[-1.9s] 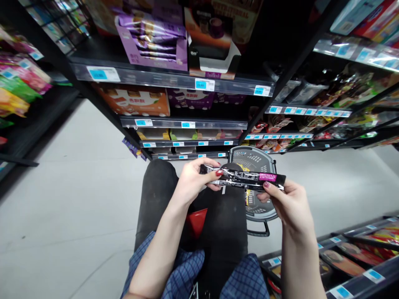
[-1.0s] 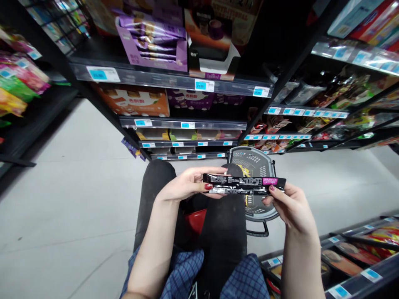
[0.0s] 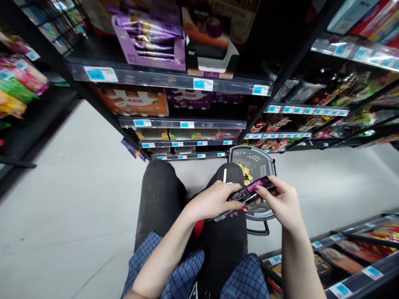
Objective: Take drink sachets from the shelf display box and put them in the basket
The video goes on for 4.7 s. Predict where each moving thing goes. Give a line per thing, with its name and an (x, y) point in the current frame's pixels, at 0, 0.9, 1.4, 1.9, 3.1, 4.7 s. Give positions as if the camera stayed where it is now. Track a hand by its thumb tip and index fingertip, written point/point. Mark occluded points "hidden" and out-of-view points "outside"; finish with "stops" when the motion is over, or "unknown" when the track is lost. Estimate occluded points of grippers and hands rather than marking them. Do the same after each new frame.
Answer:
black drink sachet with pink label: (244, 196) (254, 188) (256, 179) (254, 181) (247, 191) hidden
left hand: (246, 207)/(246, 204) (232, 209)/(241, 196) (226, 177)/(225, 163) (221, 184)/(220, 166) (232, 190)/(228, 177) (141, 8)/outside
right hand: (254, 186)/(256, 190) (283, 177)/(282, 166) (295, 186)/(295, 178) (288, 194)/(289, 181) (258, 195)/(260, 190) unknown

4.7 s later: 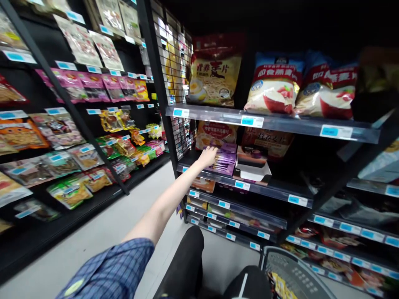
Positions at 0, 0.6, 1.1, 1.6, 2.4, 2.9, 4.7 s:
purple milk tea sachet: hidden hidden (243, 221) (253, 254) (249, 251) (259, 253) (249, 261)
left hand: (216, 157)/(219, 151) (222, 156)/(221, 152) (245, 232)/(249, 231) (253, 288)/(260, 293) (253, 278)/(260, 283) outside (211, 240)/(214, 233)

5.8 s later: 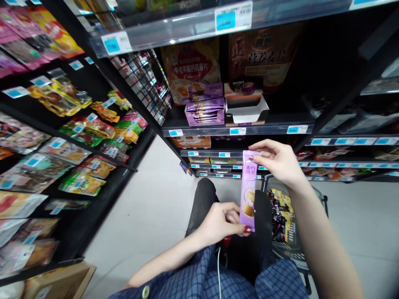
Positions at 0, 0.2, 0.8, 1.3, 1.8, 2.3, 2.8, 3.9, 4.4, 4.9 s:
purple milk tea sachet: (249, 191) (253, 190) (257, 192) (247, 177) (245, 190) (244, 196) (246, 203) (252, 204) (248, 206) (244, 202)
left hand: (252, 233)/(246, 221) (252, 230)/(252, 214) (256, 238)/(247, 229) (222, 192)/(221, 184) (219, 188)/(216, 178) (221, 192)/(217, 190) (224, 205)/(218, 205) (223, 202)/(223, 201) (223, 205)/(216, 201) (220, 197)/(213, 193)
right hand: (248, 157)/(249, 150) (256, 157)/(258, 146) (263, 157)/(273, 160) (276, 167)/(281, 160) (273, 204)/(273, 195) (273, 213)/(271, 206) (273, 211)/(280, 214) (281, 210)/(284, 209) (270, 213)/(274, 212) (263, 216)/(267, 216)

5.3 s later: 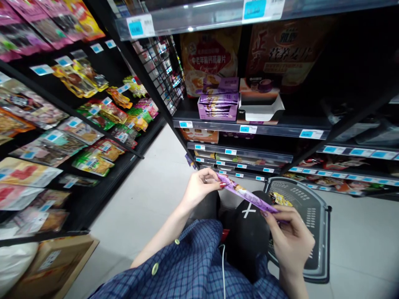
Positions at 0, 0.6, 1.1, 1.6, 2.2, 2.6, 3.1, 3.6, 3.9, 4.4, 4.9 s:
purple milk tea sachet: (247, 195) (252, 195) (255, 192) (253, 199) (252, 205) (253, 205) (257, 209) (259, 214) (256, 200) (252, 204) (255, 204)
left hand: (226, 185)/(217, 182) (225, 185)/(216, 183) (224, 181)/(219, 178) (227, 192)/(230, 187) (232, 215)/(242, 202) (260, 217)/(254, 219) (263, 225)/(256, 225) (264, 230)/(260, 233) (252, 220)/(252, 203) (235, 219)/(249, 200) (240, 211)/(255, 201)
right hand: (266, 214)/(271, 220) (270, 209)/(283, 215) (277, 205)/(288, 201) (281, 208)/(287, 200) (283, 204)/(285, 196) (258, 194)/(261, 184) (269, 186)/(266, 187) (275, 190)/(271, 188) (282, 196)/(294, 179) (274, 204)/(285, 190) (273, 198)/(290, 193)

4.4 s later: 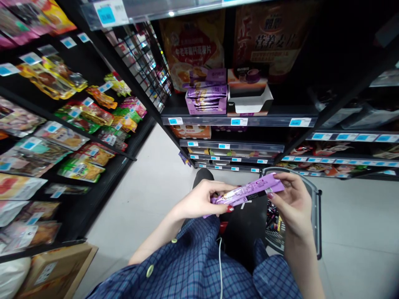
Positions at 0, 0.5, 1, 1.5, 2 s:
purple milk tea sachet: (244, 194) (248, 193) (253, 186) (254, 186) (246, 192)
left hand: (229, 210)/(242, 190) (233, 202)/(247, 191) (223, 196)/(224, 190) (219, 181)/(203, 176) (236, 207)/(236, 207)
right hand: (266, 191)/(276, 177) (264, 186)/(280, 180) (277, 180)/(295, 180) (278, 187)/(302, 193) (258, 181)/(264, 169)

